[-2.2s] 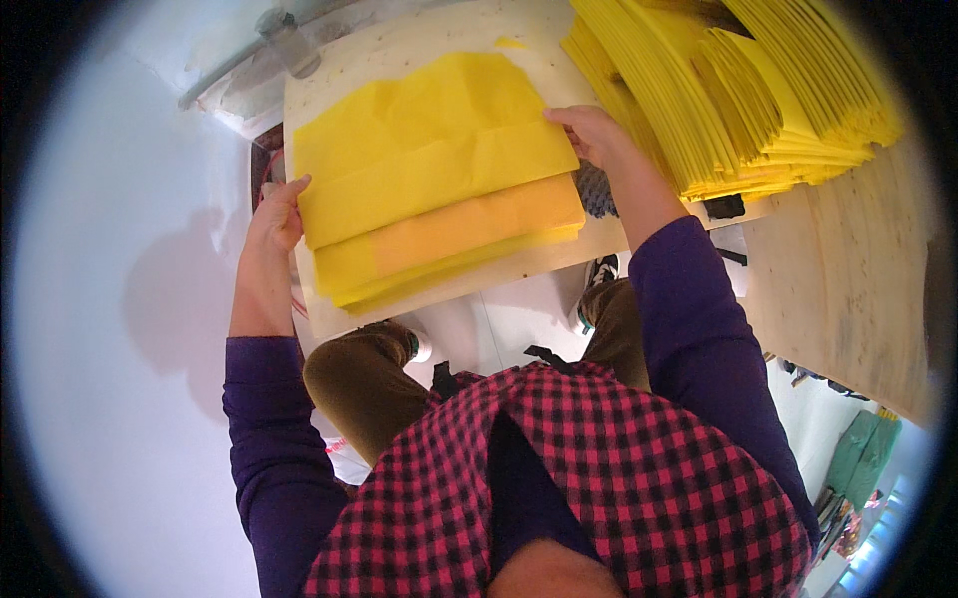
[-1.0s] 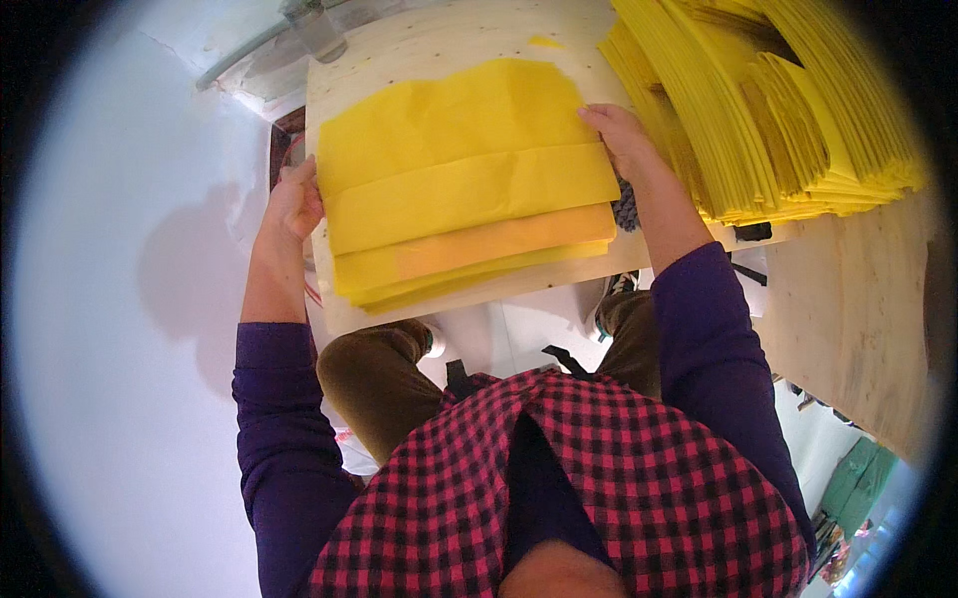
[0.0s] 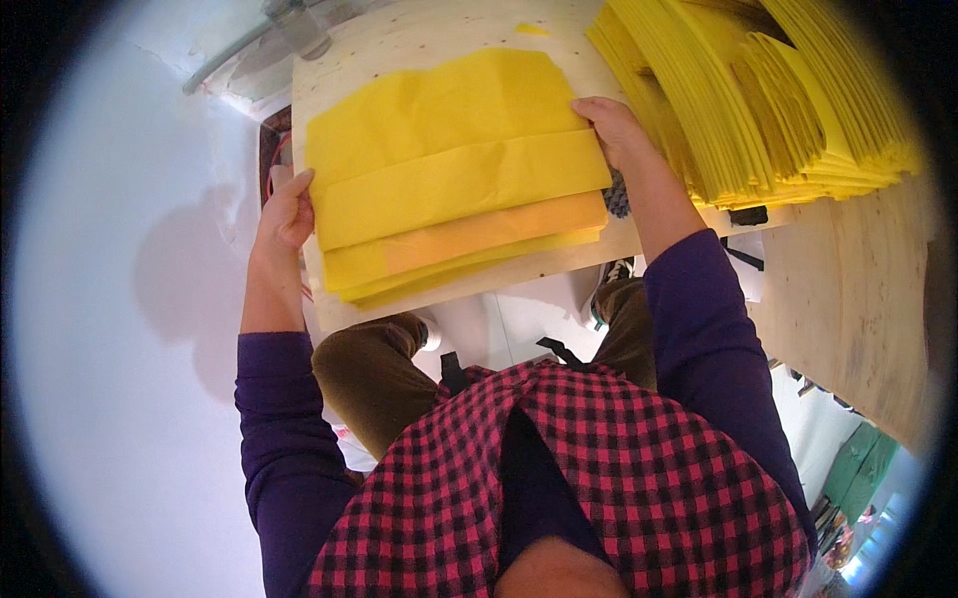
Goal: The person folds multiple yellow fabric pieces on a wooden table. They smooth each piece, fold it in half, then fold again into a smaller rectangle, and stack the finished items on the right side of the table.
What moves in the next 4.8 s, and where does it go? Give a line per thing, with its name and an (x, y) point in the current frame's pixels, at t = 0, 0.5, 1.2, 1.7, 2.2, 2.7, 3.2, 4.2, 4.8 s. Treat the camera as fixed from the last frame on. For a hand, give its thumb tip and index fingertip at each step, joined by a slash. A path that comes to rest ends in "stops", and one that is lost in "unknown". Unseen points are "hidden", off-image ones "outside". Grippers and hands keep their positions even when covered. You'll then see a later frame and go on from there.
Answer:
left hand: (304, 166)/(316, 161) (302, 151)/(314, 150) (318, 155)/(324, 152) (321, 144)/(325, 134) (319, 153)/(312, 135) (316, 158)/(309, 148) (310, 155)/(310, 147) (309, 186)/(313, 173) (455, 132)/(456, 98)
right hand: (572, 98)/(565, 106) (580, 85)/(563, 100) (559, 102)/(560, 106) (556, 87)/(557, 91) (565, 96)/(563, 90) (568, 100)/(569, 88) (570, 96)/(566, 85) (572, 111)/(572, 109) (572, 110)/(571, 109)

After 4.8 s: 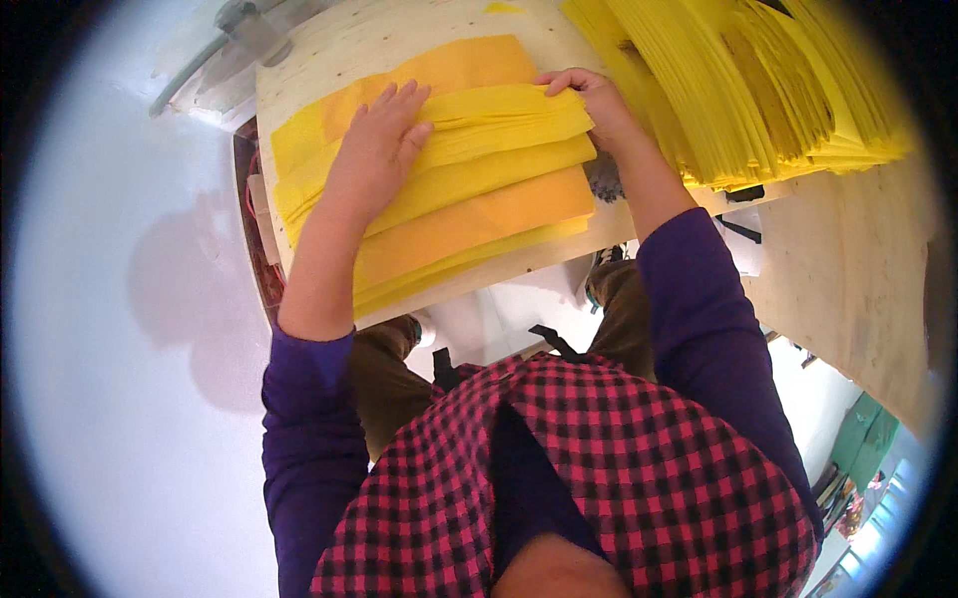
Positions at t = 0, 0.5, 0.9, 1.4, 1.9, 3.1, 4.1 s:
plain yellow fabric bundle: (437, 149) (440, 155) (441, 158) (441, 161) (440, 156) (435, 164) (415, 161)
left hand: (422, 128)/(421, 91) (431, 162)/(432, 122) (425, 166)/(425, 136) (409, 164)/(398, 126) (367, 175)/(336, 144) (491, 135)/(467, 90) (260, 248)/(238, 225)
right hand: (549, 91)/(548, 90) (586, 87)/(567, 78) (366, 146)/(379, 108) unknown

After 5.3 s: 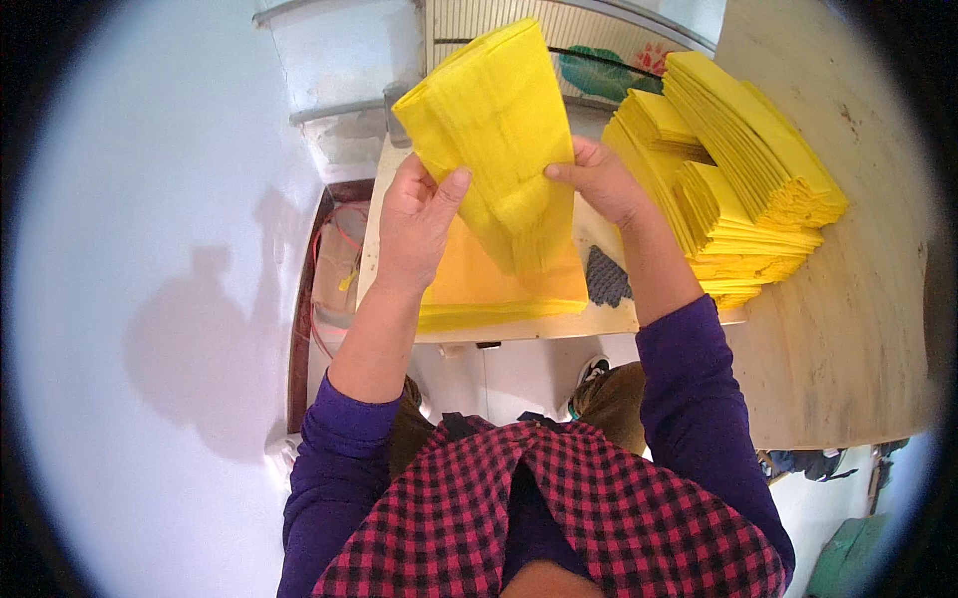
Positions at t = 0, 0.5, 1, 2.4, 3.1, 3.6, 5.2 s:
plain yellow fabric bundle: (497, 149) (505, 163) (492, 154) (614, 158) (750, 152) (849, 162) (757, 134)
left hand: (465, 168)/(455, 139) (473, 136)/(481, 128) (451, 159)/(432, 142) (539, 90)/(558, 79) (674, 33)/(683, 31) (812, 45)/(818, 48) (693, 54)/(692, 57)
right hand: (544, 168)/(530, 151) (537, 174)/(525, 157) (533, 151)/(524, 139) (695, 296)/(680, 260) (795, 263)/(795, 239) (873, 224)/(871, 211) (814, 184)/(822, 177)

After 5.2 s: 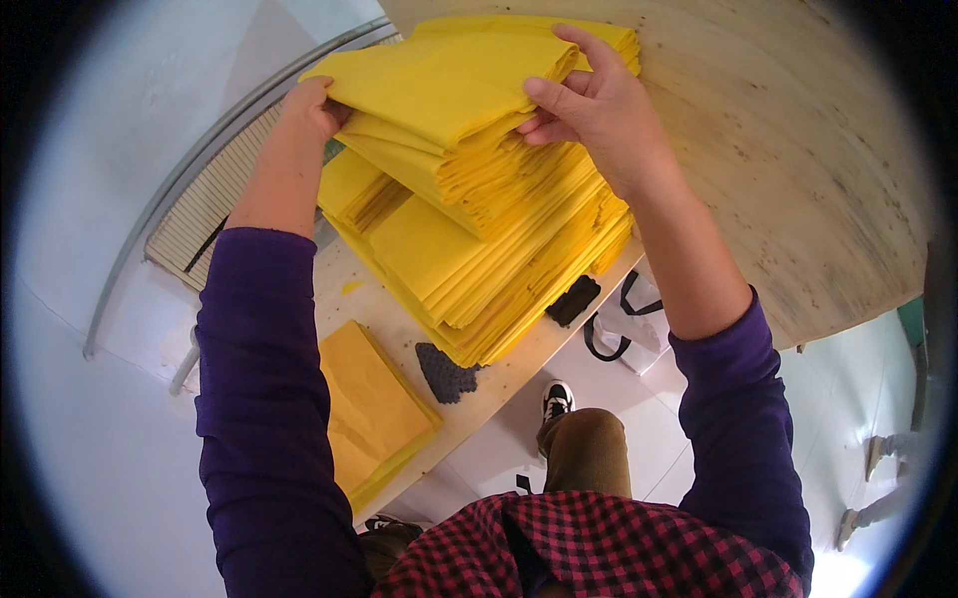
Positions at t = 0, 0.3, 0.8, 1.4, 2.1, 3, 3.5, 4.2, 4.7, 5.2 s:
plain yellow fabric bundle: (442, 84) (442, 84) (439, 80) (435, 73) (418, 154) stops
left hand: (328, 76)/(337, 74) (329, 75)/(334, 76) (321, 60)/(329, 70) (326, 67)/(346, 70) (256, 133)/(271, 117) (316, 467)/(296, 444) (329, 430)/(315, 407) (321, 444)/(305, 421) (300, 456)/(290, 438) (291, 449)/(288, 438)
right hand: (528, 77)/(552, 40) (518, 90)/(537, 49) (561, 72)/(572, 9) (507, 84)/(518, 19) (544, 152)/(518, 68) (349, 439)/(342, 408) (351, 393)/(349, 354) unknown

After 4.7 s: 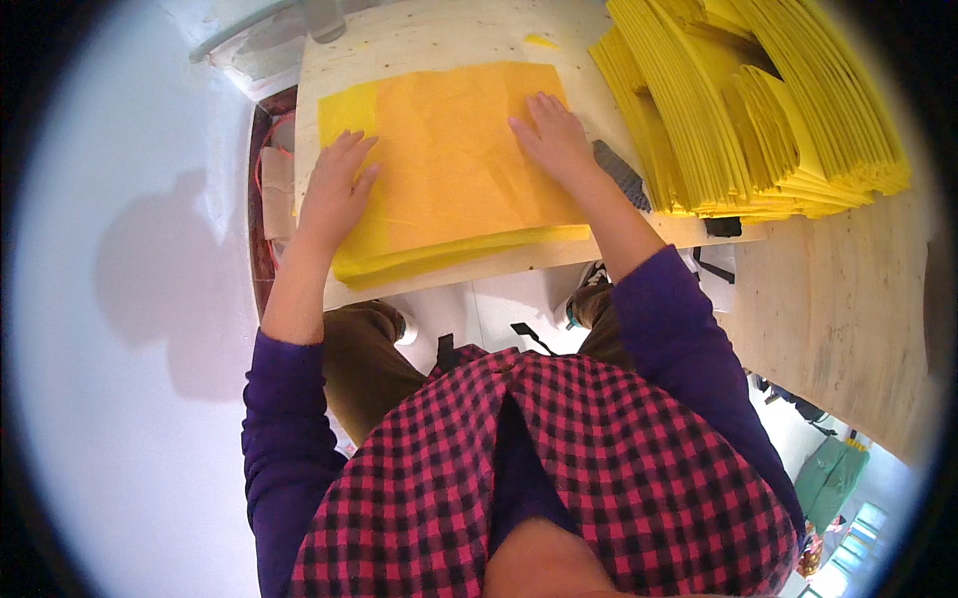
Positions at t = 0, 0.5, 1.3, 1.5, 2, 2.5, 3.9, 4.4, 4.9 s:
orange-tinted yellow fabric bundle: (449, 157) (447, 155) (454, 159) (453, 160) (453, 157) (459, 160) (463, 154) (469, 147) (471, 142)
left hand: (374, 167)/(372, 139) (357, 154)/(359, 139) (347, 172)/(350, 157) (345, 171)/(350, 160) (340, 157)/(345, 138) (368, 224)/(368, 190) (522, 219)/(537, 193) (525, 199)/(545, 183) (521, 163)/(540, 144)
right hand: (512, 124)/(532, 98) (515, 134)/(528, 109) (551, 137)/(556, 130) (541, 146)/(548, 135) (544, 136)/(550, 122) (563, 237)/(588, 178) (571, 274)/(564, 262) (568, 242)/(555, 250) (571, 215)/(565, 226)

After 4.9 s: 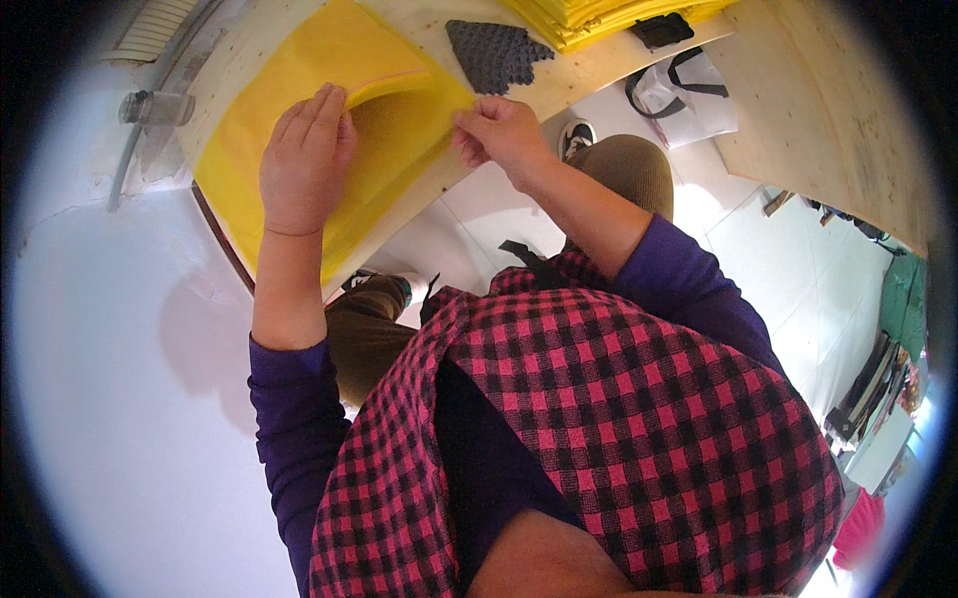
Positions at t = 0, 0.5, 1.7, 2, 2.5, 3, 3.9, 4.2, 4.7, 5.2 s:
orange-tinted yellow fabric bundle: (314, 120) (317, 121) (318, 131) (326, 138) (316, 138) (313, 137) (307, 116) (305, 121) (299, 119) (313, 118)
left hand: (343, 115)/(339, 88) (381, 134)/(382, 109) (393, 150)/(399, 122) (419, 160)/(420, 131) (417, 145)/(414, 121) (371, 178)/(342, 136) (306, 194)/(314, 158) (264, 246)/(250, 208) (248, 237)/(232, 211) (244, 227)/(244, 215)
right hand: (455, 114)/(458, 129) (457, 115)/(465, 131) (462, 110)/(465, 119) (471, 107)/(472, 115) (438, 127)/(404, 95) (412, 104)/(400, 97) (375, 120)/(367, 119) (369, 114)/(351, 110) (368, 110)/(355, 107) (359, 103)/(358, 97)

